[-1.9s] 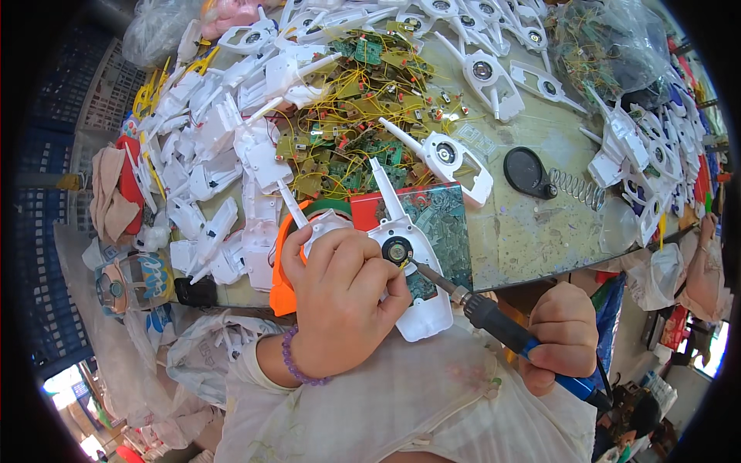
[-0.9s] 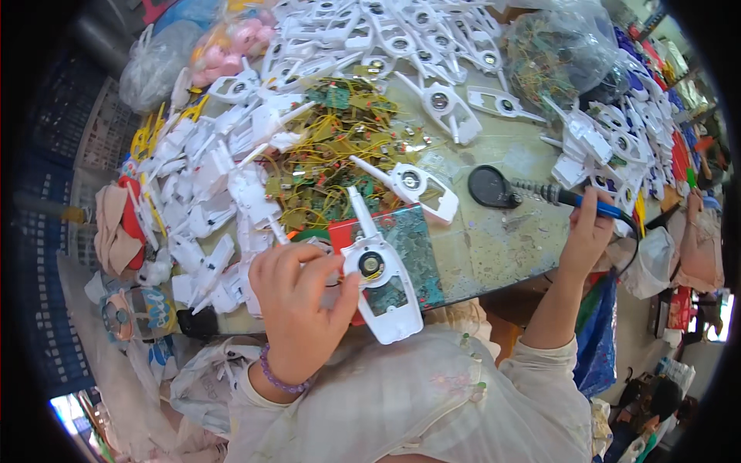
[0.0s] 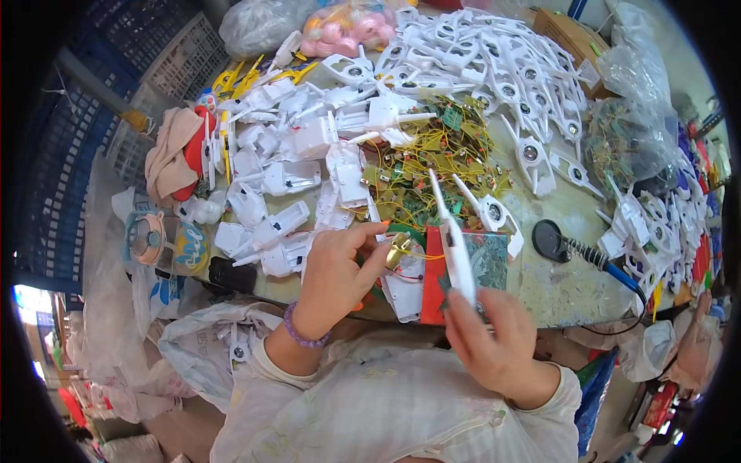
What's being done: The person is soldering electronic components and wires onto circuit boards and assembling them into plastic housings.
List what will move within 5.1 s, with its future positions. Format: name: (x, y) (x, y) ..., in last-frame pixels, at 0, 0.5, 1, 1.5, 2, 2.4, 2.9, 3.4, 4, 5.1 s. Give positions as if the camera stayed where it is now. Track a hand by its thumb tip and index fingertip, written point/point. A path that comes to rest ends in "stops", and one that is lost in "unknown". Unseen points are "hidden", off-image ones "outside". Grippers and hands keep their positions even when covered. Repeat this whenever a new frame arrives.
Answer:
blue and black soldering iron: (606, 265) (606, 265) (606, 265) (606, 265) (606, 265) (606, 265) (606, 265) (612, 265) (622, 263) (622, 263)
white front shell with speaker: (459, 257) (395, 259) (375, 271) (227, 364) hidden hidden hidden hidden hidden hidden
white back shell with antenna: (402, 284) (377, 271) (402, 279) hidden hidden hidden hidden hidden hidden hidden
white back shell with antenna: (313, 137) (313, 137) (313, 137) (313, 137) (313, 137) (322, 132) (388, 268) (394, 267) (413, 272) (412, 283)
white front shell with speaker: (498, 220) (498, 220) (498, 220) (498, 220) (498, 220) (498, 220) (498, 220) (498, 220) (503, 218) (533, 223)
left hand: (384, 253)/(381, 233) (371, 220)/(364, 197) (340, 226)/(349, 211) (218, 333)/(223, 323) (269, 232)/(271, 222) (310, 150)/(327, 102) (372, 334)/(405, 325) (371, 333)/(401, 324) (392, 264)/(405, 241) (426, 157)/(417, 154)
right hand: (456, 322)/(455, 298) (404, 336)/(387, 321) (407, 355)/(397, 339) (471, 337)/(472, 319) (459, 332)/(461, 318) (451, 328)/(454, 312) (554, 280)/(561, 281) (620, 269)/(620, 267) (496, 259)/(506, 237) (527, 257)/(542, 240)

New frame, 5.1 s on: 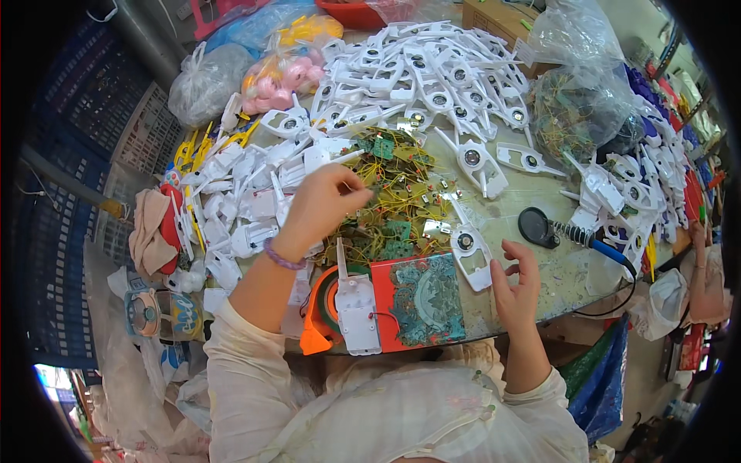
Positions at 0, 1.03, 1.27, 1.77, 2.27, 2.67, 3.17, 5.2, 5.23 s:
small circuit board with yellow wires: (370, 197) (417, 240) (416, 275) (415, 290) (416, 294) (413, 298) (413, 296) stops
left hand: (367, 195)/(359, 193) (400, 296)/(406, 290) (377, 278)/(390, 277) (380, 321)/(394, 312) (392, 325)/(395, 316) (391, 326)/(394, 315) (392, 333)/(396, 319) (394, 323)/(400, 312) (394, 323)/(400, 312)
right hand: (492, 264)/(504, 243) (430, 250)/(440, 221) (428, 283)/(428, 259) (433, 295)/(432, 269) (435, 300)/(431, 274) (420, 329)/(417, 315) (414, 330)/(418, 320) (605, 248)/(610, 245) (604, 241)/(608, 237)

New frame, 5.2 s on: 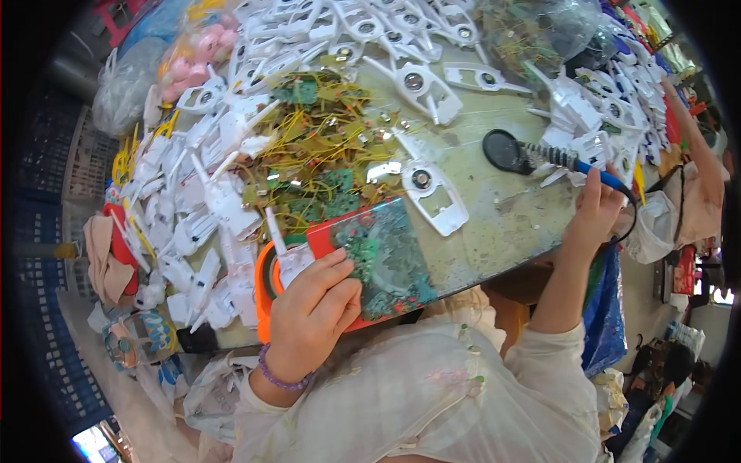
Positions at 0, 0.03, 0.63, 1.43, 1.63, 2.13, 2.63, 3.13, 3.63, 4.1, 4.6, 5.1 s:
blue and black soldering iron: (581, 167) (583, 167) (646, 258) (461, 314) (457, 312) (453, 322) (457, 323) (485, 298) (499, 288) (479, 275) (470, 281) (453, 303)
small circuit board with yellow wires: (362, 253) (359, 254) (368, 257) (365, 257) (364, 257) (365, 258) (365, 258) (366, 262) (364, 259) (370, 257) (354, 262) (339, 274)
left hand: (351, 294)/(352, 282) (350, 294)/(351, 282) (360, 299)/(359, 283) (356, 299)/(354, 283) (356, 299)/(355, 283) (356, 300)/(355, 284) (357, 297)/(355, 281) (353, 303)/(353, 284) (335, 310)/(348, 293) (360, 292)/(358, 280) (356, 292)/(355, 283) (340, 305)/(338, 295)
right hand: (590, 169)/(595, 166) (588, 161)/(592, 156) (667, 269)/(668, 272) (517, 364)/(507, 328) (512, 362)/(502, 327) (491, 369)/(493, 348) (499, 372)/(498, 348) (538, 351)/(531, 321) (555, 331)/(541, 304) (539, 318)/(526, 287) (532, 313)/(520, 286) (515, 334)/(503, 311)

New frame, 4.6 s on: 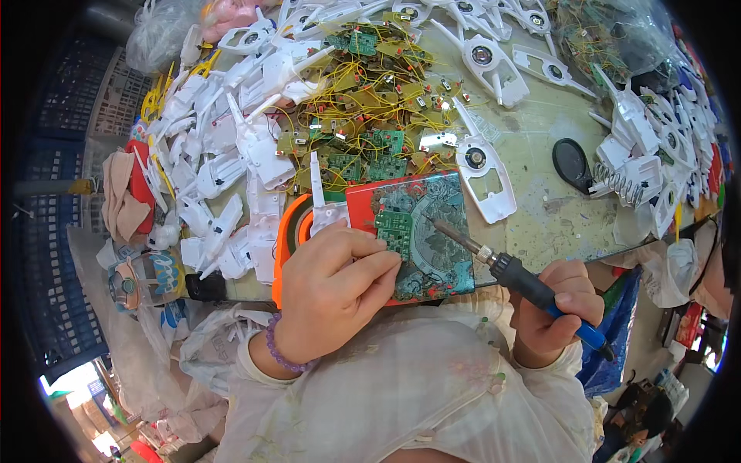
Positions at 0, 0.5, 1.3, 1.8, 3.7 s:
blue and black soldering iron: (531, 288) (510, 311) (499, 316) (496, 316) (492, 313)
small circuit board with yellow wires: (394, 234) (374, 244) (373, 243) hidden hidden
left hand: (389, 267)/(391, 258) (368, 278)/(369, 267) (366, 279)/(370, 266) unknown
right hand: (567, 331)/(560, 298) (544, 349)/(538, 320) (530, 360)/(525, 325) (525, 359)/(521, 326) (513, 348)/(515, 325)

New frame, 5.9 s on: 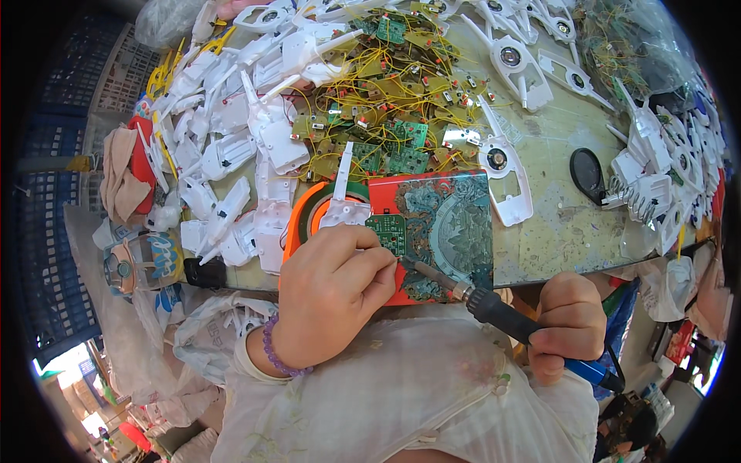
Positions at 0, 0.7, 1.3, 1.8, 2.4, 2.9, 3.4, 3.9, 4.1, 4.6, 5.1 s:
blue and black soldering iron: (514, 323) (685, 284) (657, 219) stops
white back shell with antenna: (346, 215) (346, 215) (346, 215) (346, 215) (346, 215) (346, 215) (343, 256) (343, 217) stops
small circuit board with yellow wires: hidden (381, 232) (391, 233) (392, 235) (396, 249) (396, 252) (388, 275) (380, 293) (373, 291) hidden hidden
right hand: (526, 365)/(534, 339) (695, 298)/(699, 300) (650, 214)/(655, 215) (419, 235)/(407, 202) (403, 241)/(386, 200) (408, 258)/(392, 211) (423, 291)/(389, 279) (408, 337)/(379, 327) (395, 337)/(367, 330) (375, 326)/(359, 314) (525, 186)/(530, 174)

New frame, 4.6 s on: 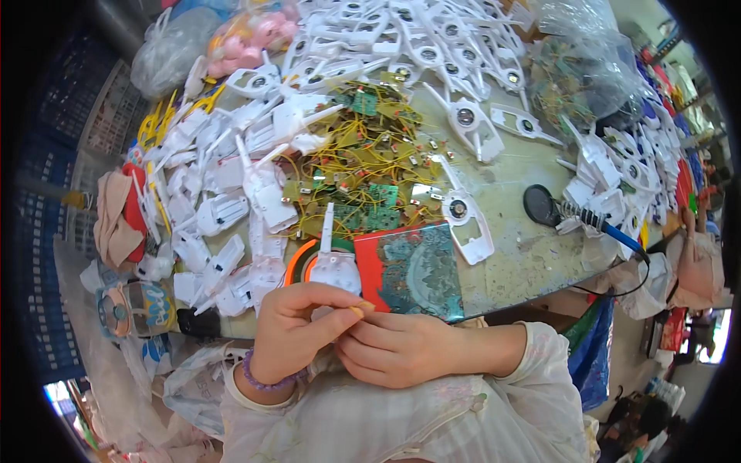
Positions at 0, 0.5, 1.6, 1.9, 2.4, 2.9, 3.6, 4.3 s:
blue and black soldering iron: (604, 227) (604, 227) (607, 228) (608, 226) (575, 323) (500, 320) (490, 325) (486, 317)
white front shell with speaker: (465, 222) (470, 224) (414, 285) (415, 289) stops
left hand: (349, 313)/(356, 306) (342, 295)/(345, 282) (386, 297)/(388, 293) (386, 294)/(386, 292) (388, 295)/(387, 292) (392, 299)/(387, 294) stops
right hand: (367, 360)/(353, 350) (485, 228)/(489, 217) (623, 236)/(627, 234) (619, 223)/(615, 222) (611, 373)/(617, 348) (540, 376)/(539, 340) (531, 386)/(533, 352) (507, 375)/(520, 353)

